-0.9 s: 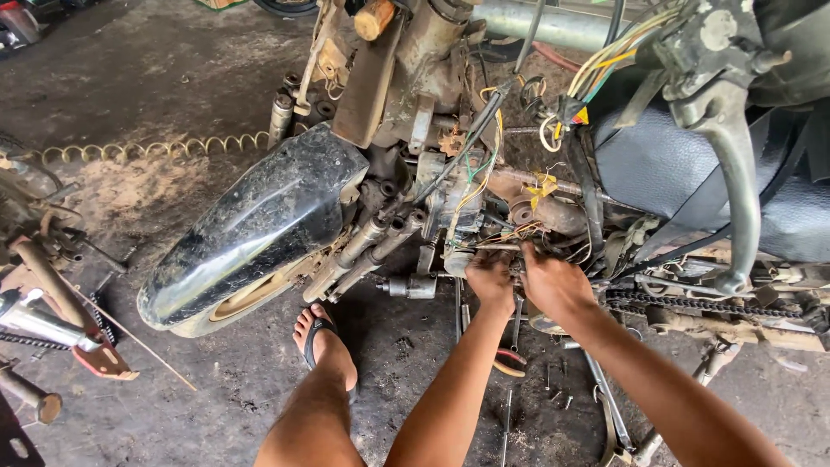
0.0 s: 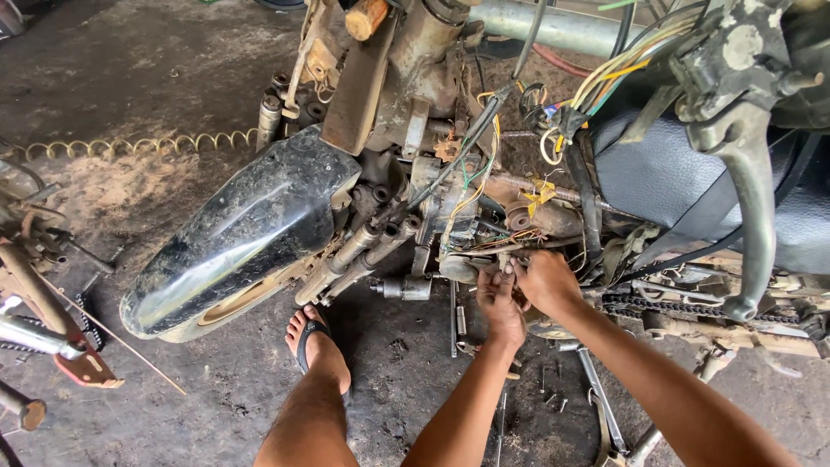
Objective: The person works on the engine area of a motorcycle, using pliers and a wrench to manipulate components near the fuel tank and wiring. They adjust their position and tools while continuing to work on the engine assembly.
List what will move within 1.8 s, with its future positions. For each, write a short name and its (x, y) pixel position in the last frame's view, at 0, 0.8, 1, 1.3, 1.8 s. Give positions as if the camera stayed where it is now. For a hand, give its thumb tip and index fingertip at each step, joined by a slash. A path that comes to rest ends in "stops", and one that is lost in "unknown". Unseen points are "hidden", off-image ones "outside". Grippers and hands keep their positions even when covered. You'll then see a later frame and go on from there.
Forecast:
small metal wrench: (507, 263) (531, 270) (544, 269) stops
left hand: (510, 267)/(505, 268) (527, 303)/(535, 293) (542, 302)/(543, 295) stops
right hand: (515, 261)/(528, 271) (520, 280)/(535, 265) (529, 274)/(540, 261) (532, 270)/(556, 276) (532, 271)/(550, 273)

